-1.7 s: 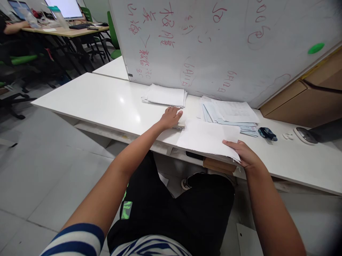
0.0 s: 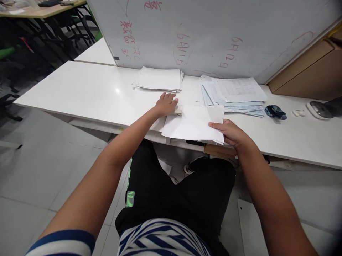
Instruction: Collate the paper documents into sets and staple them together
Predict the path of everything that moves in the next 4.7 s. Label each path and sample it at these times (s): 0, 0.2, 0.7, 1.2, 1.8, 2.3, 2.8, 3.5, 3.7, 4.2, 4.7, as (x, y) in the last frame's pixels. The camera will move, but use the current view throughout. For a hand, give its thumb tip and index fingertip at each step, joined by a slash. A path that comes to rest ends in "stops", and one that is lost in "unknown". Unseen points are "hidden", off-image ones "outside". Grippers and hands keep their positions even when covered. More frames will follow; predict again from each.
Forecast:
beige stapler: (175, 112) (175, 112) (175, 113) (175, 112) (175, 112) (175, 113) (175, 115) (173, 114) (175, 111) (182, 101) (183, 100)
set of white sheets: (194, 124) (201, 127) (214, 126) (215, 127) (215, 127) (215, 127) (186, 102) (157, 78) stops
left hand: (179, 100)/(176, 97) (178, 100)/(175, 96) (178, 100)/(176, 97) (178, 100)/(176, 97) (178, 99)/(177, 96) (177, 100)/(176, 97) (177, 99)/(175, 99) (178, 101)/(177, 100) (177, 99)/(176, 98) (183, 88)/(180, 87) (222, 101)/(218, 95)
right hand: (207, 125)/(207, 123) (215, 128)/(216, 126) (228, 129)/(228, 128) stops

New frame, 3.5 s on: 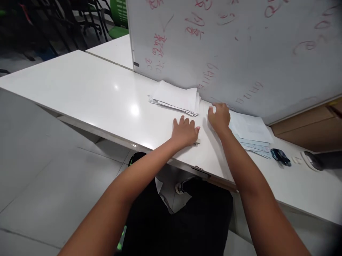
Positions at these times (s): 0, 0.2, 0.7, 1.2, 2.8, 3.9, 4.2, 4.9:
beige stapler: (194, 142) (200, 140) (215, 133) (238, 143) stops
set of white sheets with printed table: (250, 127) (250, 127) (250, 127) (250, 127) (248, 124) (243, 122) (240, 122) (217, 100)
left hand: (199, 127)/(195, 124) (199, 125)/(194, 122) (207, 116)/(202, 112) (249, 142)/(242, 133) (234, 131)/(234, 126) (237, 126)/(229, 132) (241, 123)/(233, 123) (231, 112)/(223, 103)
right hand: (212, 109)/(213, 105) (235, 130)/(242, 124) (241, 132)/(241, 131) (243, 132)/(241, 131) (250, 132)/(239, 139) (246, 133)/(240, 129) (234, 137)/(232, 124) (238, 131)/(242, 128)

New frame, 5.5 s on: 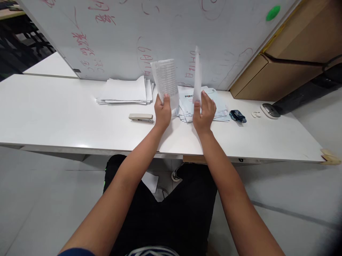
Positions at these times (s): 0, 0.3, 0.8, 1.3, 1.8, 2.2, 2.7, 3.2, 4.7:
beige stapler: (141, 117) (141, 117) (141, 117) (141, 117) (141, 117) (136, 131) (132, 145) (134, 141) (141, 133)
set of white sheets with printed table: (170, 84) (181, 87) (175, 129) (149, 138) (167, 159) (190, 166) (173, 155) (171, 154) (156, 160)
left hand: (168, 91)/(167, 86) (172, 92)/(179, 92) (152, 136)/(158, 130) (142, 135)/(145, 124) (157, 148)/(156, 147) (150, 119)/(147, 114) (143, 132)/(144, 133) (145, 121)/(142, 109) (146, 115)/(145, 113)
right hand: (197, 102)/(196, 92) (175, 113)/(174, 102) (188, 129)/(215, 104) (177, 135)/(176, 129) (185, 151)/(188, 145) (204, 164)/(205, 157) (187, 150)/(188, 147) (185, 153)/(187, 148) (173, 156)/(174, 152)

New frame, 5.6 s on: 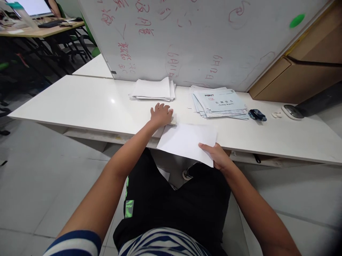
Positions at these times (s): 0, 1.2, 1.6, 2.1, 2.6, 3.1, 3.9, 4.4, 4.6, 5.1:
beige stapler: (171, 122) (171, 123) (172, 123) (174, 124) (176, 125) (174, 124) (179, 110) (171, 106) stops
set of white sheets with printed table: (189, 142) (210, 145) (210, 143) (175, 99) (154, 89) stops
set of pale blue PONY report sheets: (220, 101) (220, 101) (220, 101) (220, 101) (220, 101) (220, 101) (220, 101) (228, 98) (226, 98) (225, 100)
left hand: (170, 110)/(170, 108) (170, 108)/(166, 103) (169, 108)/(166, 101) (171, 112)/(170, 108) (173, 110)/(173, 116) (173, 109)/(169, 115) (186, 89)/(182, 97) (208, 108)/(205, 105) (209, 110)/(207, 105) (205, 110)/(203, 103)
right hand: (198, 144)/(198, 142) (221, 147)/(221, 143) (220, 146)/(221, 140) (190, 107)/(192, 103) (164, 89)/(167, 83) (200, 105)/(208, 98) (211, 101)/(207, 104) (216, 99)/(210, 104) (217, 99)/(211, 104) (210, 102)/(208, 105)

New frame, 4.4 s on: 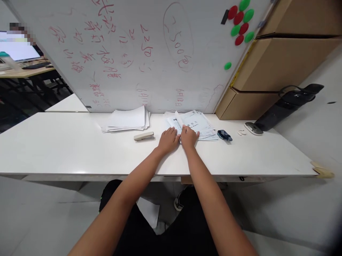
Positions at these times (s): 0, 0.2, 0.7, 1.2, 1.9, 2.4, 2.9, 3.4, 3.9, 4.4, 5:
set of pale blue PONY report sheets: (196, 124) (194, 124) (194, 126) (189, 126) (180, 122) (176, 125) (160, 109) (160, 109) (176, 115) (176, 126) (166, 131)
left hand: (179, 136)/(177, 132) (180, 138)/(179, 132) (177, 137)/(176, 130) (170, 128)/(175, 131) (171, 129)/(170, 131) (172, 131)/(171, 127) (156, 123)/(153, 118) (158, 123)/(154, 117) (172, 126)/(171, 124) (168, 125)/(171, 129) (135, 144)/(142, 139)
right hand: (185, 127)/(181, 131) (186, 127)/(182, 130) (181, 130)/(180, 132) (174, 130)/(172, 131) (176, 129)/(181, 119) (175, 128)/(175, 121) (176, 133)/(180, 128) (190, 125)/(191, 119) (185, 127)/(187, 117) (168, 135)/(165, 131) (178, 137)/(187, 118)

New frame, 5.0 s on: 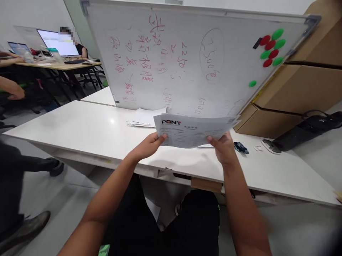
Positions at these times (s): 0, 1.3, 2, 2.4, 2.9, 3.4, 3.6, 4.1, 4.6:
set of pale blue PONY report sheets: (192, 131) (174, 143) (176, 147) (187, 143) (195, 141) (186, 145) (181, 146) (175, 147) (175, 151)
left hand: (169, 136)/(172, 134) (162, 150)/(163, 146) (167, 147)/(166, 144) (168, 133)/(169, 133) (162, 140)/(163, 136) (167, 128)/(166, 125) stops
right hand: (207, 137)/(214, 122) (183, 152)/(183, 149) (191, 152)/(188, 150) (197, 148)/(197, 146) (206, 147)/(206, 146) (196, 148)/(196, 148) (191, 148)/(192, 148) (183, 147)/(184, 145) (185, 150)/(187, 148)

